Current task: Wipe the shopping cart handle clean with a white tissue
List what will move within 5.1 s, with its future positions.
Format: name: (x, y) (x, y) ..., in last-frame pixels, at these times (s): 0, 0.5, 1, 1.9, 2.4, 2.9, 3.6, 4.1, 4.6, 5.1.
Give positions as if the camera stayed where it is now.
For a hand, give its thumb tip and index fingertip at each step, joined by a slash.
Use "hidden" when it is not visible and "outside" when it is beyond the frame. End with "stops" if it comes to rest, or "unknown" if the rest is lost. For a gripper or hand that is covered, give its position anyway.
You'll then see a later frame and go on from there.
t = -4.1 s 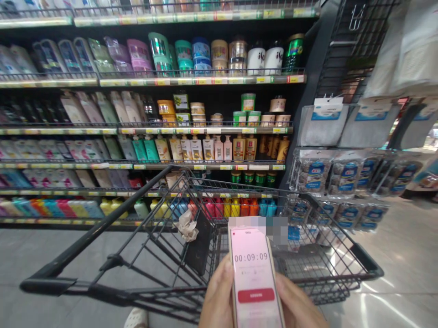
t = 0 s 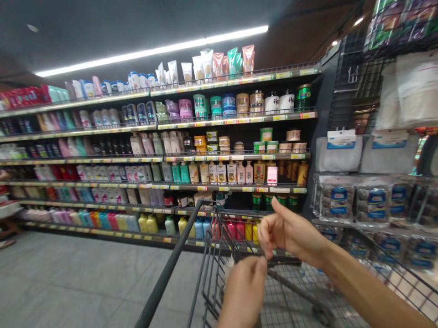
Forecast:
crumpled white tissue: (229, 271) (229, 271) (229, 271) (232, 277) (232, 283) (247, 258) (243, 279) (233, 253) (242, 272) (242, 267)
left hand: (262, 255)/(267, 270) (229, 145)/(232, 183) (225, 142)/(230, 177) unknown
right hand: (271, 198)/(268, 245) (268, 134)/(272, 172) (259, 133)/(266, 169) (230, 279)/(229, 267) (233, 284)/(236, 286) (249, 259)/(254, 261) (244, 280)/(241, 274) (235, 254)/(232, 252) (242, 276)/(241, 279) (241, 270)/(240, 264)

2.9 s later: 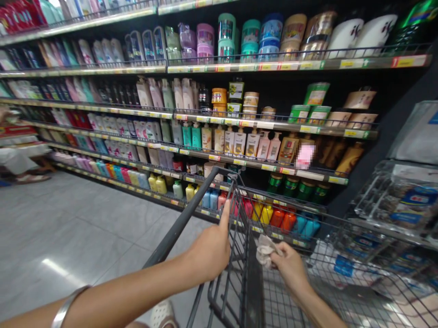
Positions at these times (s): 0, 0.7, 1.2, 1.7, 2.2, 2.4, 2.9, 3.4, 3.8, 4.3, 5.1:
crumpled white tissue: (265, 251) (252, 270) (249, 243) (255, 265) (258, 262) (251, 263) (255, 301) (262, 315) (252, 296) outside (270, 279)
left hand: (225, 242)/(225, 204) (236, 235)/(223, 205) (236, 221)/(238, 228) (240, 223)/(239, 230) (242, 224)/(243, 233) (242, 223)/(243, 234) (243, 223)/(243, 232) (245, 225)/(246, 234) (246, 226)/(246, 235) (247, 226)/(246, 235) (248, 228)/(249, 237)
right hand: (267, 252)/(273, 256) (255, 273)/(251, 263) (252, 246)/(247, 241) (254, 271)/(253, 274) (256, 266)/(255, 257) (251, 275)/(249, 260) (262, 313)/(256, 301) outside/(267, 314) (254, 310)/(258, 296) outside (275, 293)/(273, 278)

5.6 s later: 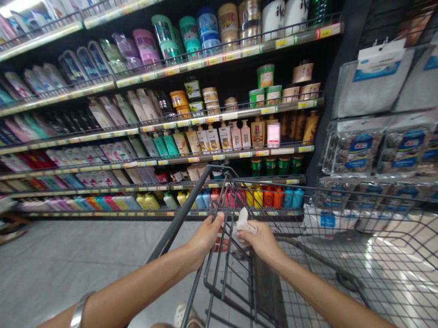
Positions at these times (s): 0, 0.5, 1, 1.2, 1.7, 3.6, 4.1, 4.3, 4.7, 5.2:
crumpled white tissue: (243, 226) (250, 235) (256, 243) (265, 241) (259, 229) (250, 199) (261, 218) (261, 218) (265, 224) (270, 254)
left hand: (223, 214)/(226, 222) (230, 226)/(231, 223) (231, 228)/(230, 225) (233, 228)/(231, 226) (236, 232)/(236, 230) (237, 235)/(239, 233) stops
right hand: (239, 233)/(237, 232) (248, 238)/(241, 239) (256, 246)/(254, 249) (265, 241)/(265, 243) (255, 224)/(255, 227) (251, 194)/(247, 193) (259, 215)/(256, 212) (261, 219)/(257, 215) (265, 228)/(261, 226) (270, 260)/(267, 257)

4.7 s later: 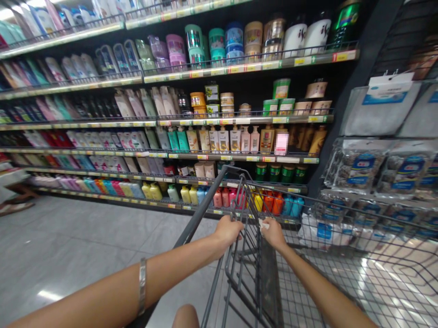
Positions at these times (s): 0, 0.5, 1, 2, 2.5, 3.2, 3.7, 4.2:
crumpled white tissue: (264, 225) (267, 252) (268, 268) (264, 267) (269, 271) (267, 274) (272, 253) (265, 279)
left hand: (241, 228)/(242, 226) (242, 227)/(243, 225) (247, 221)/(245, 221) stops
right hand: (264, 228)/(260, 226) (267, 257)/(264, 254) (270, 281)/(264, 272) (262, 278)/(260, 271) (274, 285)/(266, 275) (265, 289)/(263, 278) (272, 266)/(269, 254) (259, 281)/(259, 267)

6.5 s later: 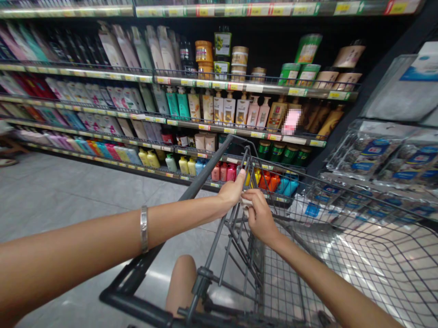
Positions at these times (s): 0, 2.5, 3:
crumpled white tissue: (246, 204) (237, 233) (241, 170)
right hand: (252, 207)/(240, 200) (243, 231)/(230, 223) (246, 174)/(235, 167)

